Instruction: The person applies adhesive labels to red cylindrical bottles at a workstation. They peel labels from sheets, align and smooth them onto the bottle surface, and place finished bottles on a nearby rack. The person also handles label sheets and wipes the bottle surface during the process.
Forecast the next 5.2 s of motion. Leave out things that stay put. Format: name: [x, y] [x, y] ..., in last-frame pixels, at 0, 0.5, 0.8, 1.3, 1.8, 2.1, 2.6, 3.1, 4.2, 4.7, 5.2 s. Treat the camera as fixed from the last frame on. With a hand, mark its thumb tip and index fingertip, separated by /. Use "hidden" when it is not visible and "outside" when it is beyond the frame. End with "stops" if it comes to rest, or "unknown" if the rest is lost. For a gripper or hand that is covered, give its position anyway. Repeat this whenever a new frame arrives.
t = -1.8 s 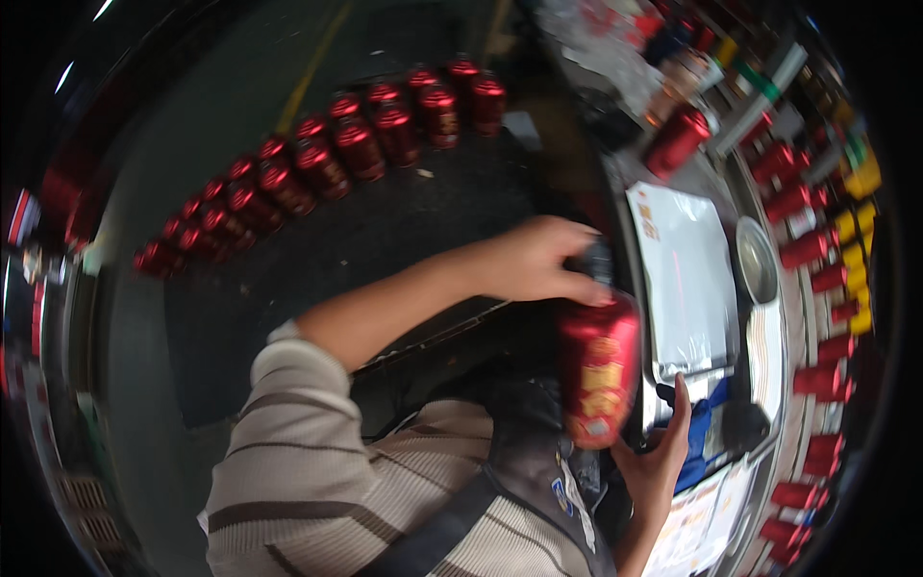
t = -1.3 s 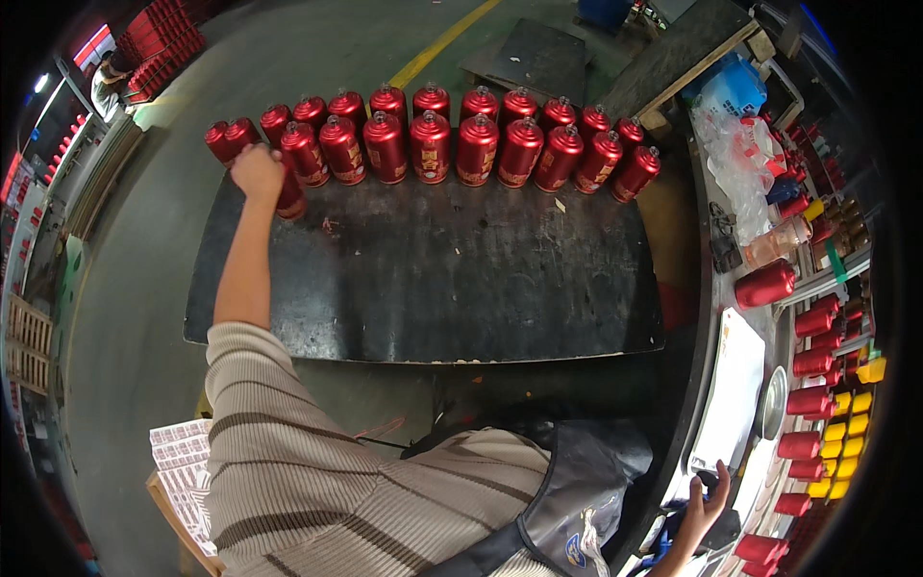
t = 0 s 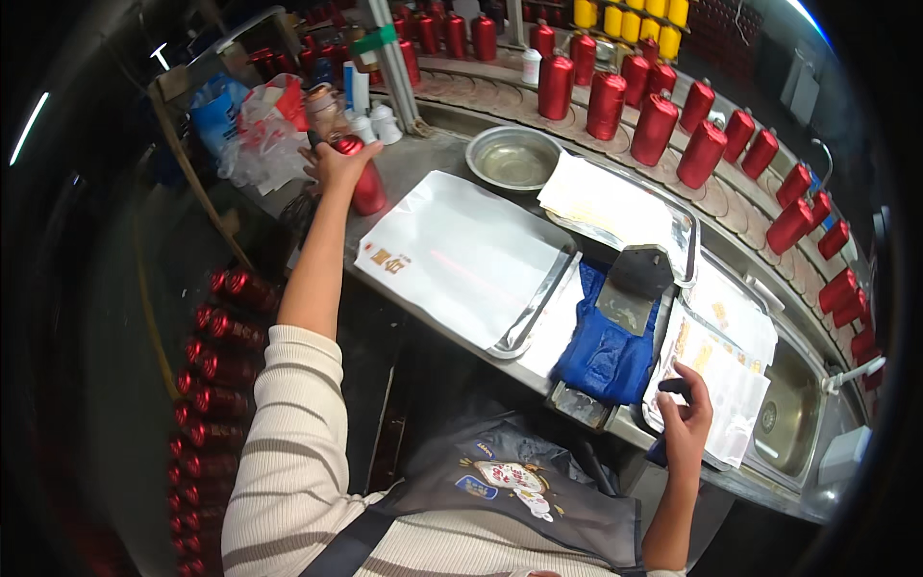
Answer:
plain red bottle: [361, 177] [431, 199] [586, 324] [618, 346] [608, 323] [609, 320] [621, 320] [664, 340] stops
blue scraper card: [659, 452] [627, 412] hidden hidden hidden hidden hidden [692, 511] outside outside outside
left hand: [373, 148]/[319, 147] [411, 168]/[400, 147] [573, 240]/[598, 254] [657, 322]/[627, 295] [631, 307]/[612, 272] [623, 303]/[608, 269] [622, 305]/[616, 279] [622, 250]/[638, 187] [804, 458]/[823, 435] [797, 442]/[809, 416] [789, 429]/[798, 404]
right hand: [661, 398]/[674, 366] [620, 367]/[634, 325] [558, 395]/[613, 322] [598, 405]/[656, 352] [587, 392]/[644, 337] [588, 386]/[643, 333] [608, 400]/[654, 336] [720, 481]/[735, 464] outside outside outside

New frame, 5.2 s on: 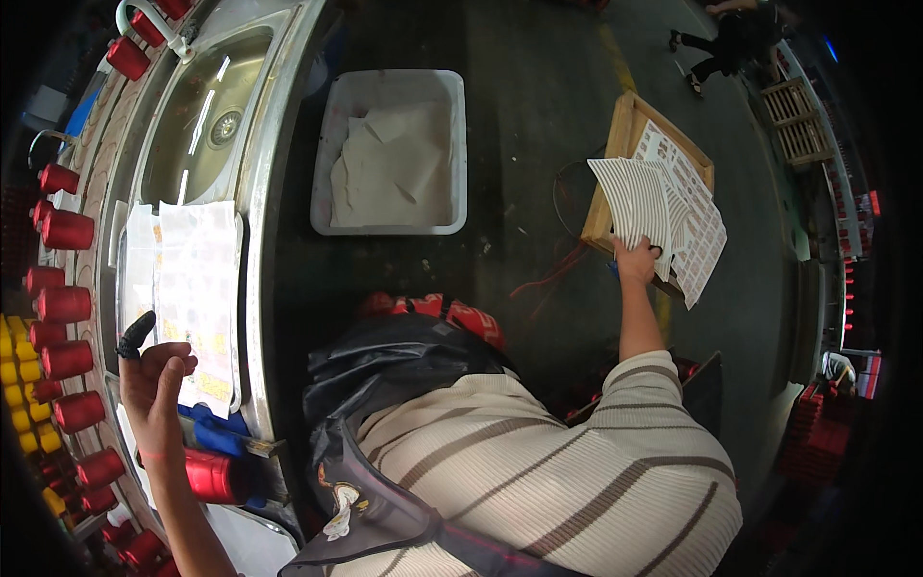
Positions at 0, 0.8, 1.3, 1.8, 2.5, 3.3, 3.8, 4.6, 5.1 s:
gold-striped label sheet: [635, 206] [636, 201] [640, 203] [651, 205] [678, 224] [688, 264] stops
blue scraper card: [614, 267] [621, 251] hidden hidden hidden [638, 239] [638, 225] [662, 186] [698, 179]
left hand: [173, 361]/[152, 317] [179, 361]/[159, 322] [184, 365]/[163, 327] [194, 359]/[173, 322] [217, 354]/[196, 314] [243, 309]/[225, 276] [247, 298]/[229, 267] [253, 290]/[234, 262] [285, 273]/[268, 237]
right hand: [616, 240]/[644, 243] [616, 226]/[635, 224] [620, 227]/[630, 220] [644, 233]/[645, 230] [683, 268]/[685, 268] [637, 215]/[649, 207] [651, 202]/[655, 202] [680, 159]/[686, 160] [715, 151]/[722, 156]

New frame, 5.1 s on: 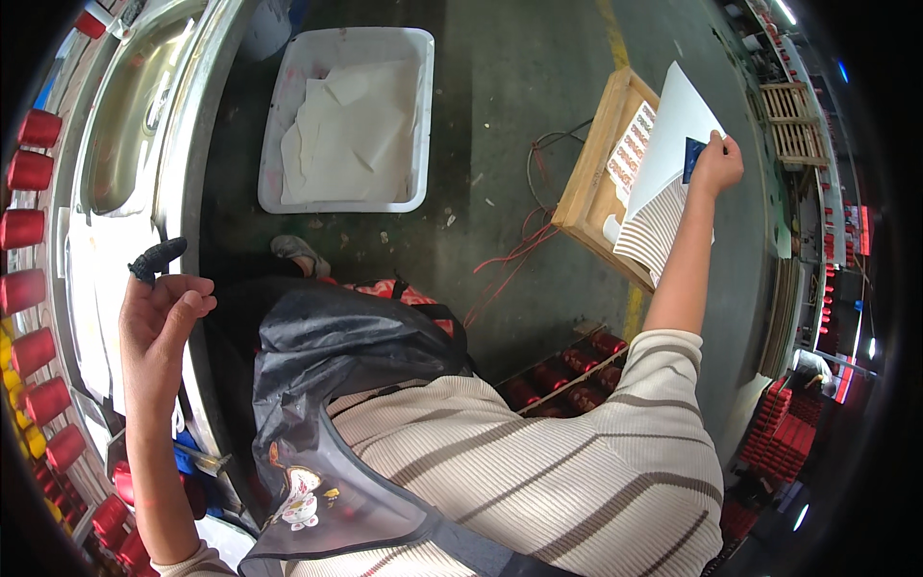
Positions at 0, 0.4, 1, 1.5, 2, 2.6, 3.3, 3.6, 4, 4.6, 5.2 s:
label sheet with rows of emblems: [674, 137] [700, 133] [637, 167] [642, 166] [646, 164] [646, 164] [645, 166] [636, 156] [621, 190] [599, 152] [623, 153]
blue scraper card: [692, 159] [749, 166] [673, 187] [605, 208] [604, 209] [602, 209] [599, 197] [599, 194] [560, 220] [542, 200] hidden
left hand: [191, 288]/[177, 245] [175, 301]/[160, 258] [165, 328]/[148, 281] [169, 321]/[155, 277] [170, 328]/[157, 287] [170, 331]/[155, 288] [165, 331]/[151, 285] [167, 347]/[148, 301] [200, 418]/[147, 349] outside outside
right hand: [714, 130]/[721, 137] [773, 150]/[777, 157] [606, 181]/[607, 181] [602, 182]/[611, 174] [604, 180]/[609, 176] [608, 176]/[609, 173] [623, 174]/[627, 170] [623, 177]/[624, 174] [577, 199]/[589, 194] [556, 184]/[566, 179] [564, 187]/[573, 180]

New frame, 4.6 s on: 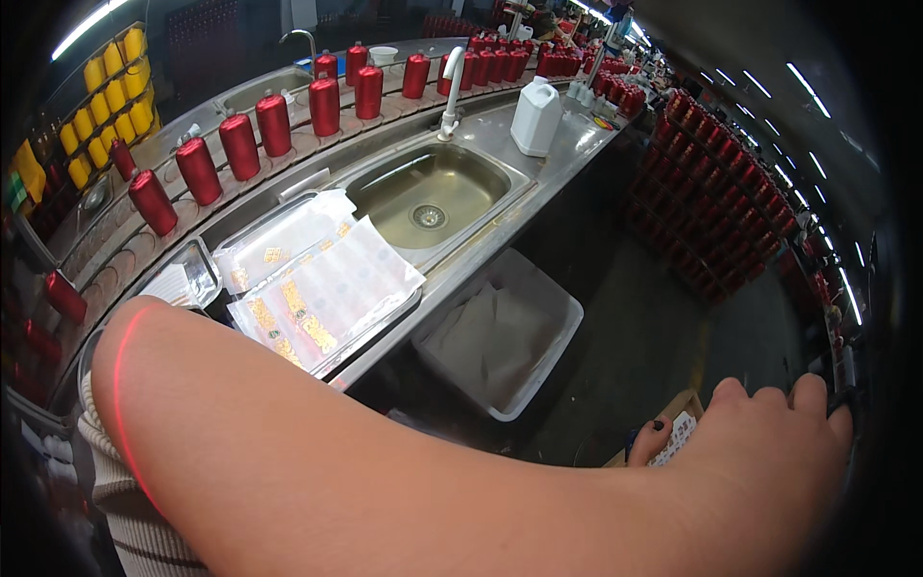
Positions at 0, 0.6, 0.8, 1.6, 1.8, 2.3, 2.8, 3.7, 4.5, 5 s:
label sheet with rows of emblems: [675, 437] [694, 439] [701, 439] [701, 439] [701, 439] [700, 452] [703, 451] [710, 446] [722, 437] [732, 420]
blue scraper card: [632, 446] hidden hidden [658, 492] [672, 510] [675, 460] [681, 461] [682, 459] [701, 452] [734, 445]
left hand: [698, 485]/[728, 442] [598, 498]/[637, 473] [555, 493]/[591, 470] [498, 327]/[583, 295] [514, 330]/[570, 304] [470, 294]/[515, 274] [482, 292]/[521, 266] [470, 297]/[509, 276] [467, 300]/[507, 277] [477, 298]/[505, 270]
right hand: [647, 435]/[656, 432] [652, 438]/[661, 434] [651, 437]/[659, 432] [683, 474]/[692, 474] [693, 487]/[703, 486] [679, 438]/[690, 432] [684, 436]/[692, 433] [689, 435]/[693, 425] [717, 427]/[719, 426] [741, 414]/[742, 416]

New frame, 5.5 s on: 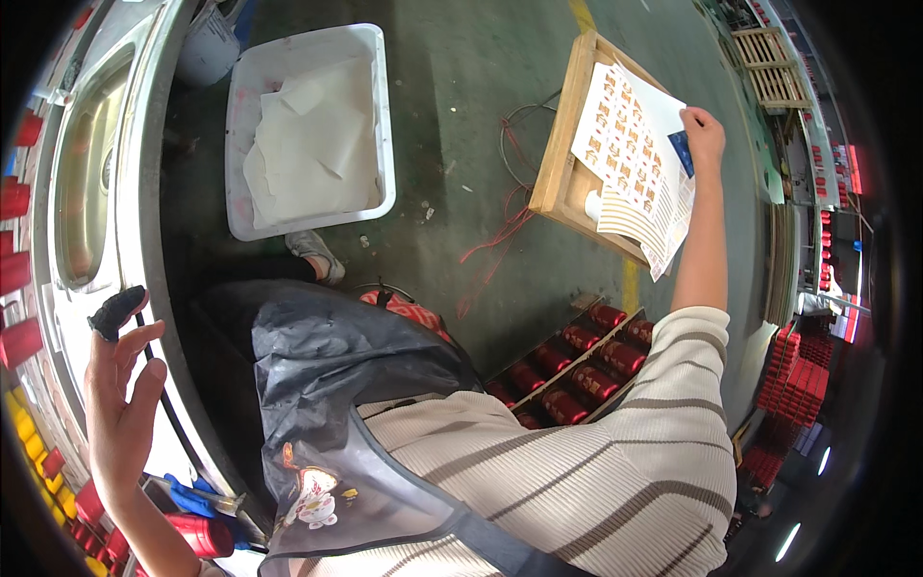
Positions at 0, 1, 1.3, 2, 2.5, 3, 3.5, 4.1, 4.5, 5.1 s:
label sheet with rows of emblems: [663, 108] [584, 151] stops
blue scraper card: [681, 151] [539, 233] [381, 209] [250, 278] [176, 327] [207, 445] [173, 411] hidden hidden [135, 401]
left hand: [148, 359]/[131, 296] [160, 448]/[127, 396] [163, 457]/[134, 430] [205, 564]/[206, 563] [130, 515]/[134, 517] [213, 539]/[209, 536] [168, 504]/[172, 509] [171, 493]/[174, 503] [173, 505]/[171, 512] [107, 493]/[100, 493]
right hand: [684, 110]/[687, 110] [531, 194]/[543, 190] [348, 164]/[348, 160] [142, 262]/[143, 258] [135, 321]/[133, 317] [185, 437]/[165, 440] [145, 410]/[131, 408] [153, 396]/[136, 390] [151, 385]/[134, 378] [104, 404]/[88, 399]

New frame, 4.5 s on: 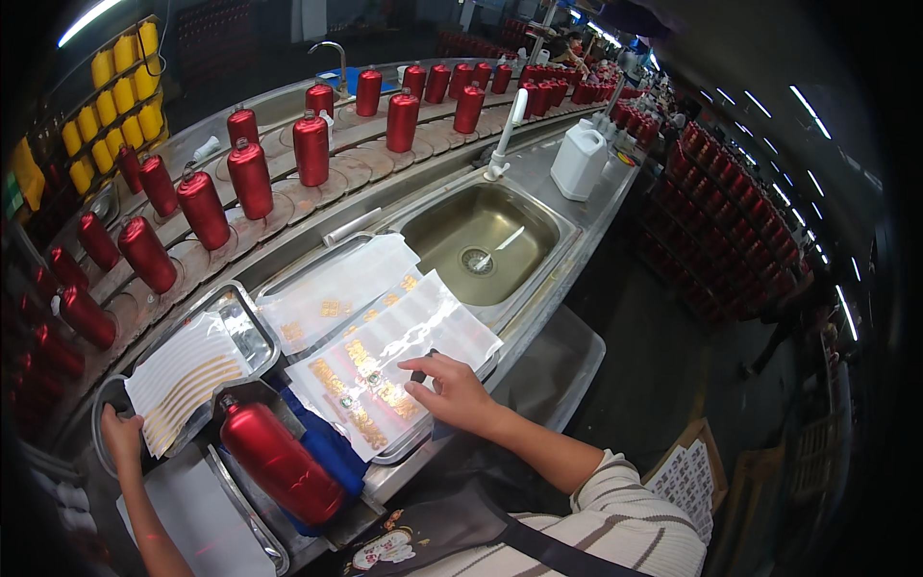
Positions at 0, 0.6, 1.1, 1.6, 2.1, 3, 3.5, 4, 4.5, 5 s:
thin gold label strip: hidden [166, 337] [320, 312] [335, 390] [328, 425] [319, 453] [325, 476] [333, 514] [333, 504] [335, 502]
blue scraper card: hidden [412, 373] [411, 337] [457, 387] [449, 414] [427, 454] [427, 478] [423, 511] [417, 505] [416, 506]
left hand: [131, 420]/[120, 416] [145, 309]/[140, 293] [300, 296]/[286, 239] [306, 400]/[285, 347] [300, 440]/[279, 403] [289, 467]/[264, 438] [296, 490]/[271, 464] [318, 533]/[287, 511] [314, 521]/[293, 507] [316, 516]/[290, 500]
right hand: [408, 387]/[400, 364] [374, 329]/[365, 302] [332, 322]/[308, 306] [362, 379]/[356, 378] [359, 416]/[361, 410] [347, 440]/[353, 432] [354, 470]/[361, 454] [354, 503]/[364, 493] [356, 490]/[366, 485] [356, 487]/[364, 486]

